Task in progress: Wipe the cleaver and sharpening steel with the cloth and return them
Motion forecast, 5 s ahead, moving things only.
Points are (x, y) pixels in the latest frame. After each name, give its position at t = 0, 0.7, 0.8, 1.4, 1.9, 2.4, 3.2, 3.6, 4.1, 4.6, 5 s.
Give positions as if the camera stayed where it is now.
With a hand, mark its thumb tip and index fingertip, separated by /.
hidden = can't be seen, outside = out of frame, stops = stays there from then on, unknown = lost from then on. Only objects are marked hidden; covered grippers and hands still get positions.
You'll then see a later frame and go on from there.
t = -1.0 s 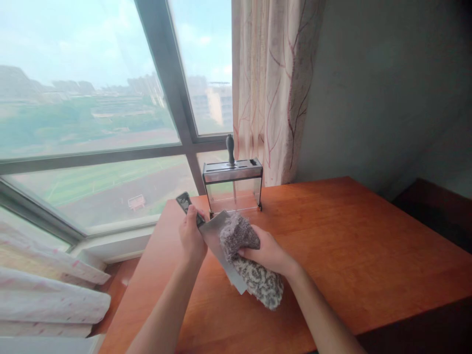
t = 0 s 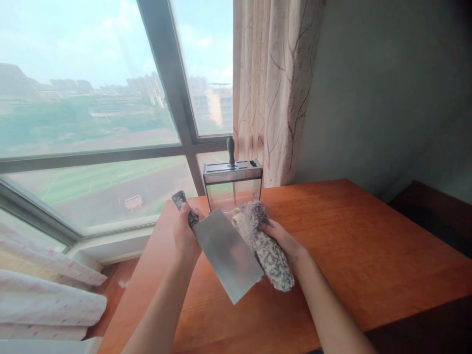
steel cleaver with black handle: (223, 250) (222, 253) (228, 261) (217, 256) (231, 274) (227, 269) (222, 262) (212, 236) (235, 220) (235, 221) (246, 208)
fluffy grey patterned cloth: (265, 247) (261, 276) (259, 269) (250, 275) (253, 263) (239, 249) (249, 272) (253, 263) (278, 235) (278, 245) (271, 237)
left hand: (188, 204)/(198, 217) (195, 207)/(203, 218) (204, 209)/(211, 221) (191, 208)/(199, 219) (215, 210)/(219, 225) unknown
right hand: (258, 226)/(248, 223) (242, 267)/(235, 253) (241, 258)/(235, 247) (233, 256)/(231, 245) (236, 252)/(232, 235) (236, 255)/(236, 246) (246, 251)/(236, 244) (261, 239)/(251, 234) (288, 216)/(278, 212) (283, 216)/(265, 214) (294, 217)/(280, 212)

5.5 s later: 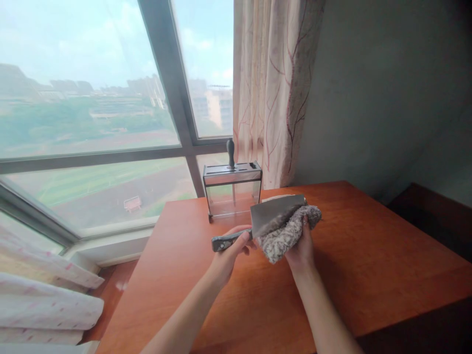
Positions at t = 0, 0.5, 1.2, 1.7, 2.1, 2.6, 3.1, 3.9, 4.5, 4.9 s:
steel cleaver with black handle: (268, 216) (277, 218) (273, 215) (280, 218) (268, 210) (256, 205) (230, 206) (239, 217) (232, 228) (240, 244)
fluffy grey patterned cloth: (286, 234) (289, 233) (276, 237) (289, 232) (270, 229) (256, 230) (225, 227) (227, 235) (197, 222) (187, 221)
left hand: (247, 234)/(252, 230) (265, 246)/(265, 236) (260, 243)/(261, 235) (266, 249)/(267, 238) (252, 239)/(254, 230) (267, 258)/(259, 232) (222, 223)/(223, 216) (230, 226)/(233, 222) (192, 211)/(197, 206) (178, 213)/(187, 202)
right hand: (304, 216)/(291, 207) (309, 218)/(292, 210) (289, 220)/(277, 214) (305, 218)/(293, 210) (281, 215)/(271, 209) (271, 211)/(258, 207) (252, 234)/(244, 230) (250, 239)/(247, 236) (244, 257)/(243, 273) (263, 254)/(269, 284)

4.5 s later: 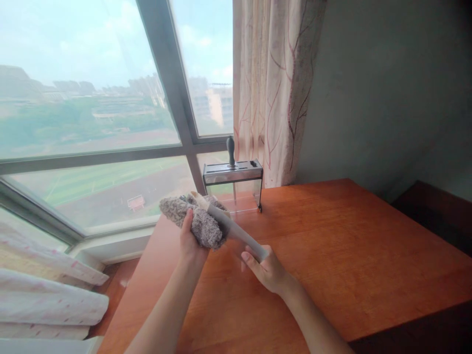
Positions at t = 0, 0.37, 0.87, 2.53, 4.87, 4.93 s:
steel cleaver with black handle: (232, 227) (240, 243) (246, 252) hidden (261, 244) (257, 244)
fluffy grey patterned cloth: (198, 221) (188, 221) (195, 221) (204, 225) (214, 228) (220, 230)
left hand: (192, 210)/(197, 206) (178, 213)/(187, 201) (194, 212)/(197, 209) (208, 217)/(211, 215) (208, 216)/(219, 212) (214, 218)/(226, 215)
right hand: (244, 257)/(243, 273) (264, 254)/(270, 284) (263, 276)/(268, 293) unknown

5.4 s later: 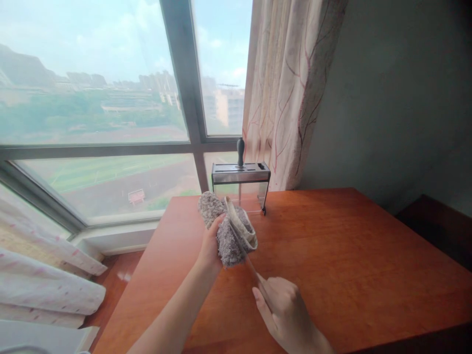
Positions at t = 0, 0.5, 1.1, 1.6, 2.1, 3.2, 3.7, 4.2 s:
steel cleaver with black handle: (250, 264) (247, 260) (258, 262) (254, 257) (260, 264) (262, 251) (268, 255) (274, 251)
fluffy grey patterned cloth: (229, 231) (220, 230) (222, 228) (206, 222) (207, 223) hidden hidden (228, 228)
left hand: (226, 217)/(231, 216) (221, 218)/(225, 218) (221, 217)/(224, 218) (194, 208)/(209, 201) (195, 211)/(207, 204) unknown
right hand: (259, 291)/(251, 284) (262, 298)/(262, 316) (269, 286)/(273, 319) (280, 277)/(281, 295) (279, 288)/(281, 308) (293, 266)/(302, 285) (300, 268)/(306, 285) (290, 273)/(291, 291)

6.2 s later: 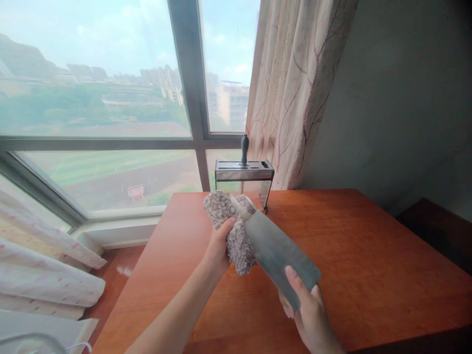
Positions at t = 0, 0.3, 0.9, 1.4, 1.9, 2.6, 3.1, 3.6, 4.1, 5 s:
steel cleaver with black handle: (274, 251) (268, 254) (283, 256) (276, 256) (278, 248) (266, 240) (266, 244) (262, 222) (258, 215) (293, 226)
fluffy grey patterned cloth: (233, 228) (228, 229) (226, 218) (245, 226) (241, 228) (237, 232) (239, 235) (247, 243) (243, 240) (259, 258)
left hand: (235, 219)/(237, 219) (230, 216)/(234, 215) (230, 216)/(226, 208) (247, 234)/(249, 221) unknown
right hand: (289, 272)/(290, 300) (281, 275)/(280, 301) (303, 278)/(300, 287) (286, 286)/(288, 303) (291, 276)/(291, 294) (269, 263)/(264, 269) (269, 276)/(263, 293) (265, 267)/(263, 289) (290, 261)/(282, 261) (288, 156)/(287, 159)

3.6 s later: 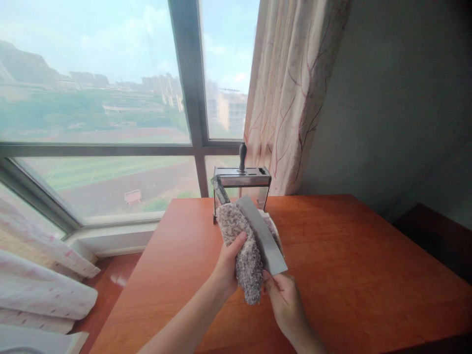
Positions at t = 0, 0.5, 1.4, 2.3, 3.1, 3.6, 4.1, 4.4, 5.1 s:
steel cleaver with black handle: (260, 228) (256, 222) (290, 232) (279, 215) (235, 137) (224, 141) (225, 155) (223, 191) (224, 196)
fluffy grey patterned cloth: (245, 250) (241, 246) (256, 265) (253, 256) (243, 252) stops
left hand: (245, 233)/(249, 231) (251, 236)/(249, 229) (271, 270)/(272, 250) (265, 261)/(262, 236) (250, 239)/(249, 233) stops
right hand: (262, 274)/(260, 297) (287, 268)/(279, 268) (283, 164)/(283, 167) (270, 145)/(274, 147) (225, 78)/(223, 72) (213, 86)/(212, 82) (215, 113)/(218, 110) (213, 146)/(216, 142) (215, 144)/(221, 137)

